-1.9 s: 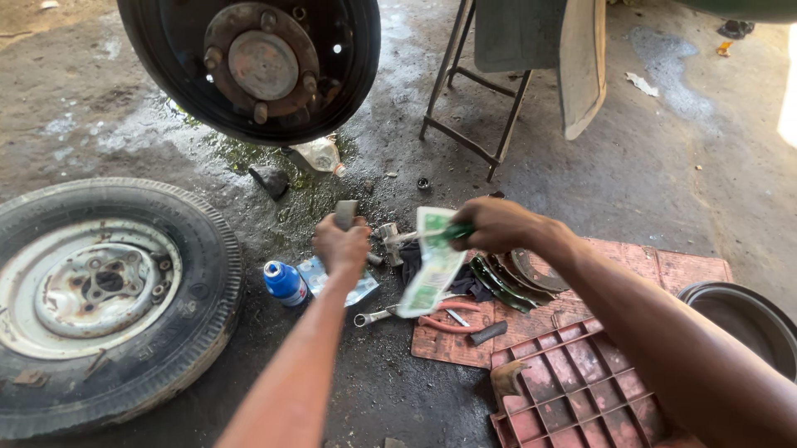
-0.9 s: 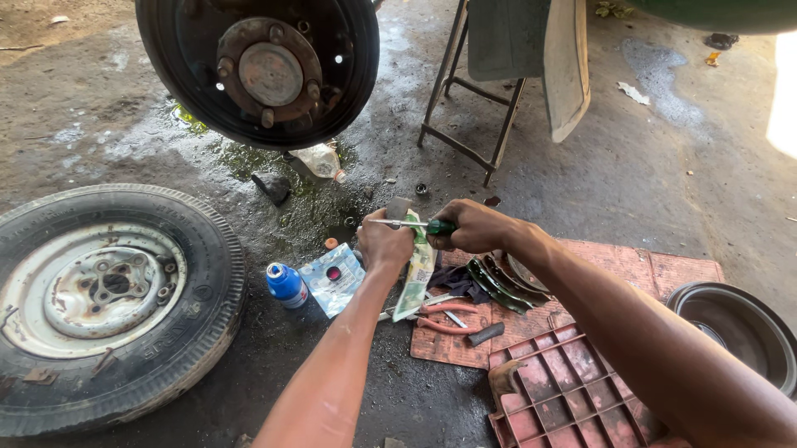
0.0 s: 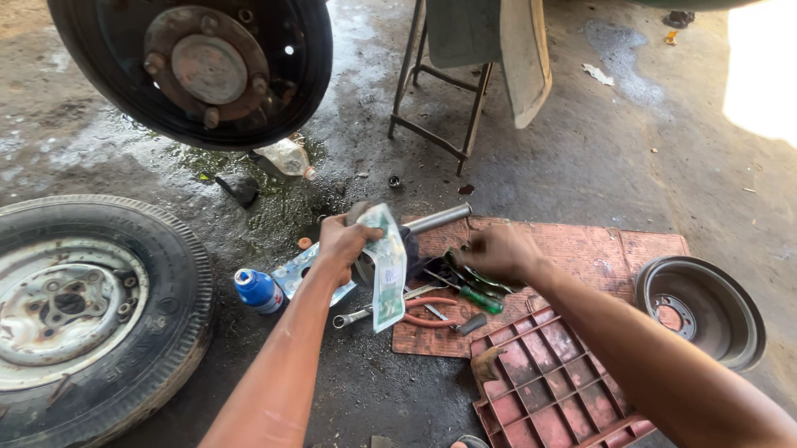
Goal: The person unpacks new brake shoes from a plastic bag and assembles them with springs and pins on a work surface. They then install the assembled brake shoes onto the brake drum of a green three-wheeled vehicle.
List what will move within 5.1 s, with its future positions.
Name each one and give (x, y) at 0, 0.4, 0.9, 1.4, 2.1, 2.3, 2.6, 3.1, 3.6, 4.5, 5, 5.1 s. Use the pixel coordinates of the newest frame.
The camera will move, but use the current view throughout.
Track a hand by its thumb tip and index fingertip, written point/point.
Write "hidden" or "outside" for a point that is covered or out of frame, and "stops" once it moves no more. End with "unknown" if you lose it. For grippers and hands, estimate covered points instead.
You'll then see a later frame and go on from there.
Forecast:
green and white plastic bag: (386, 265) (437, 258) (475, 191) (530, 180) (500, 191) (498, 190) (480, 190) (448, 208) (379, 179) (175, 166) stops
dark green brake shoe: (361, 255) (381, 252) (399, 248) (416, 229) (409, 232) (407, 228) (391, 232) (375, 243) (340, 229) (350, 237) (358, 249) (359, 252)
grey curved brake shoe: hidden hidden hidden hidden hidden hidden hidden hidden hidden (467, 267) (496, 239) (485, 239)
left hand: (380, 235)/(377, 223) (406, 222)/(400, 219) (405, 207)/(400, 203) (435, 184)/(427, 173) (420, 189)/(413, 175) (416, 191)/(408, 172) (394, 188)/(385, 178) (370, 202)/(364, 197) (306, 200)/(315, 194) (326, 206)/(332, 206) (335, 208)/(342, 217) (336, 210)/(342, 220)
right hand: (458, 261)/(477, 260) (415, 208)/(409, 222) (472, 208)/(462, 208) (456, 214)/(433, 212) (441, 220)/(422, 224) (445, 219)/(432, 223) (451, 217)/(443, 219) (449, 229)/(441, 227) (438, 247)/(431, 243) (482, 274)/(478, 269) (497, 211)/(482, 242) (482, 240)/(495, 254)

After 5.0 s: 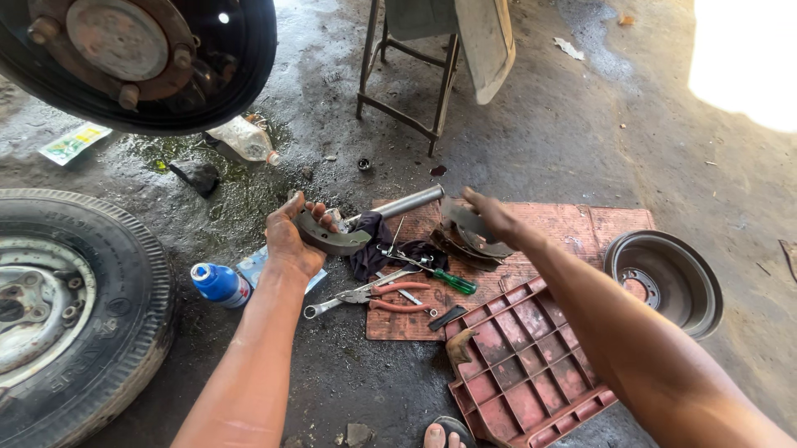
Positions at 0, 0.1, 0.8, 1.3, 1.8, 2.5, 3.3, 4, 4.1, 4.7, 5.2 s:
dark green brake shoe: (324, 236) (325, 240) (324, 251) (317, 250) (317, 251) (316, 249) (328, 249) (327, 249) (326, 248) (323, 250) (331, 245)
grey curved brake shoe: (467, 221) (456, 222) (455, 225) (458, 187) (461, 170) (452, 168) (476, 218) (497, 152) (492, 149) (489, 155) (478, 217)
brownish curved brake shoe: (483, 246) (477, 243) (448, 228) (433, 220) (424, 195) (413, 194) (466, 231) (482, 177) (482, 178) (482, 181) (479, 239)
left hand: (297, 194)/(306, 204) (298, 197)/(306, 207) (297, 205)/(304, 217) (295, 202)/(302, 214) (295, 203)/(303, 216) (295, 203)/(302, 216) (308, 200)/(318, 214) (307, 201)/(316, 216) (307, 200)/(316, 215) (305, 201)/(313, 215) (318, 196)/(330, 209)
right hand: (467, 193)/(453, 226) (452, 223)/(467, 237) (476, 251)/(471, 239) (450, 225)/(453, 195) (443, 198)/(442, 191) (429, 196)/(434, 193) (475, 259)/(487, 234) (506, 174)/(477, 165) (503, 173)/(471, 169) (506, 174)/(471, 172) (483, 253)/(484, 222)

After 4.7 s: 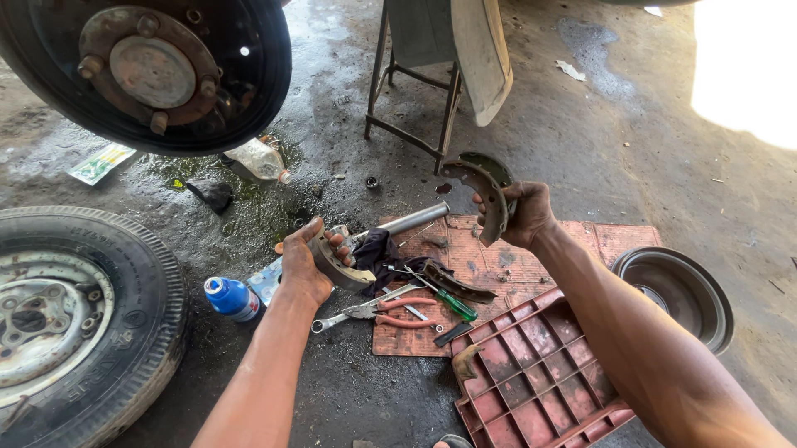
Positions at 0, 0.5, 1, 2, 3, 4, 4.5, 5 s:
dark green brake shoe: (334, 266) (341, 261) (330, 244) outside outside (117, 311) (208, 282) (39, 300)
grey curved brake shoe: (494, 172) (486, 232) (440, 184) (128, 238) (98, 312) (73, 328) stops
brownish curved brake shoe: (488, 197) (487, 254) (489, 264) stops
left hand: (316, 219)/(324, 233) (329, 214)/(340, 227) (334, 188)/(332, 201) outside outside (68, 243)/(104, 260) (174, 206)/(200, 231) outside/(4, 246)
right hand: (511, 190)/(477, 188) (492, 268)/(492, 237) (445, 213)/(449, 201) (115, 275)/(149, 246) (93, 265)/(65, 274) (279, 217)/(271, 217) (348, 246)/(342, 236) (72, 266)/(78, 252)

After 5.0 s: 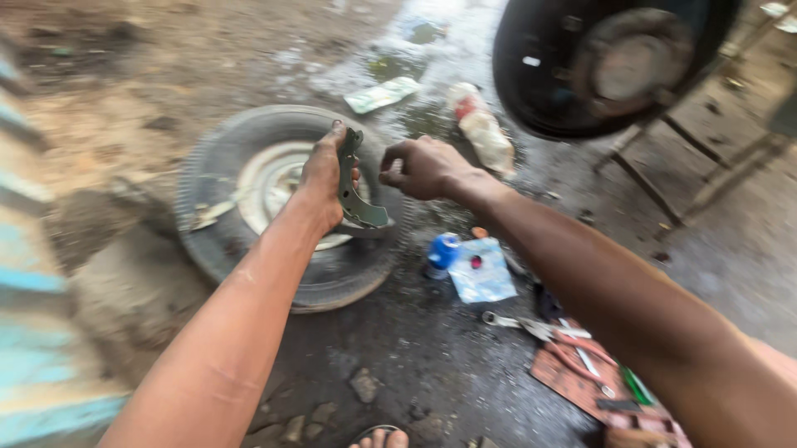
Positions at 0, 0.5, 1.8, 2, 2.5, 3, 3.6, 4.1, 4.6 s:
dark green brake shoe: (352, 193) (208, 196) (438, 214) (458, 218) (480, 220) (481, 219) (493, 232) (510, 266) (508, 270)
flat metal adjuster lever: (214, 213) (214, 213) (515, 170) (535, 173) (560, 180) (550, 181) (574, 205) (600, 244) (594, 248)
left hand: (338, 122)/(354, 145) (162, 134)/(201, 149) (432, 149)/(444, 167) (457, 154)/(469, 169) (481, 154)/(491, 174) (481, 158)/(493, 174) (520, 171)/(519, 193) (535, 211)/(538, 231) (538, 214)/(540, 233)
right hand: (385, 179)/(386, 170) (264, 200)/(257, 168) (504, 176)/(502, 165) (527, 180)/(525, 171) (546, 184)/(541, 175) (551, 185)/(550, 176) (598, 269)/(596, 256) (578, 311)/(577, 303) (616, 255)/(604, 251)

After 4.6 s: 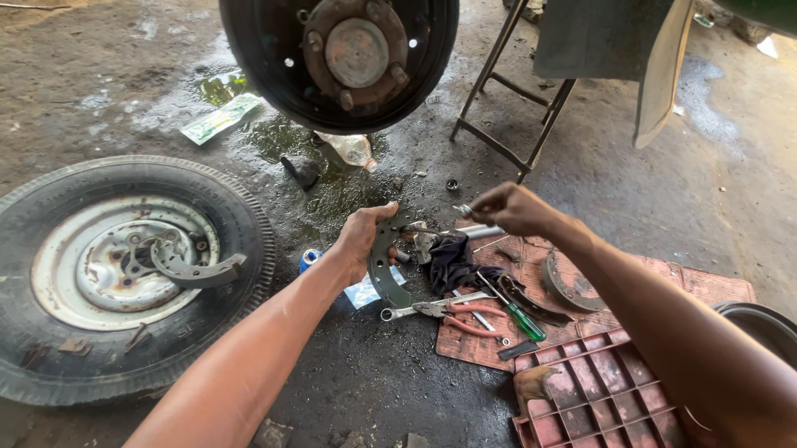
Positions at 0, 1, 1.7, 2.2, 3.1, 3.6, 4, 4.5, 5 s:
dark green brake shoe: (381, 268) (371, 273) (353, 265) (265, 243) (360, 238) (382, 245) (380, 246) (373, 243) (363, 236)
flat metal adjuster lever: (423, 231) (409, 241) (390, 227) (299, 195) (400, 201) (411, 208) (408, 203) (395, 192) (387, 186)
long silver spring: (462, 209) (400, 228) (397, 204) (297, 173) (397, 179) (416, 185) (409, 181) (386, 173) (376, 163)
thin spring with long wire end: hidden (486, 250) (486, 250) (486, 250) (486, 250) (486, 241) (486, 233) (393, 236) (373, 253)
left hand: (392, 204)/(402, 222) (385, 210)/(396, 228) (373, 202)/(371, 222) (271, 177)/(273, 197) (373, 180)/(370, 196) (393, 186)/(391, 204) (386, 182)/(382, 200) (363, 180)/(367, 193) (353, 172)/(350, 189)
right hand: (478, 220)/(468, 219) (414, 229)/(417, 228) (425, 191)/(426, 190) (372, 225)/(378, 219) (504, 256)/(499, 248) (483, 246)/(481, 253) (486, 237)/(483, 235) (414, 231)/(390, 221) (386, 248)/(379, 242)

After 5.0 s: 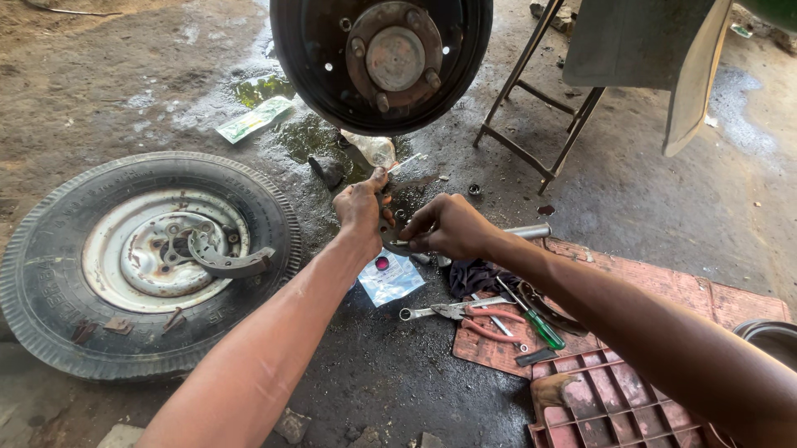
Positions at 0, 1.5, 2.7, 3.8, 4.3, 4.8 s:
dark green brake shoe: (389, 234) (376, 232) (399, 254) (396, 257) (394, 254) (394, 262)
flat metal adjuster lever: (413, 185) (398, 188) (433, 218) (423, 219) stops
long silver spring: (403, 163) (390, 168) (429, 200) (420, 201) stops
thin spring with long wire end: (403, 244) (416, 240) (449, 271) (441, 273) (442, 270) (435, 278)
small metal spring: hidden hidden hidden (480, 206) (437, 204) (440, 200)
left hand: (381, 171)/(377, 188) (371, 174)/(375, 189) (409, 201)/(407, 216) (400, 202)/(400, 215) stops
right hand: (411, 246)/(404, 239) (478, 219)/(480, 218) (505, 287)/(497, 272) (492, 204)/(486, 199) (447, 208)/(443, 203) (445, 195)/(442, 189)

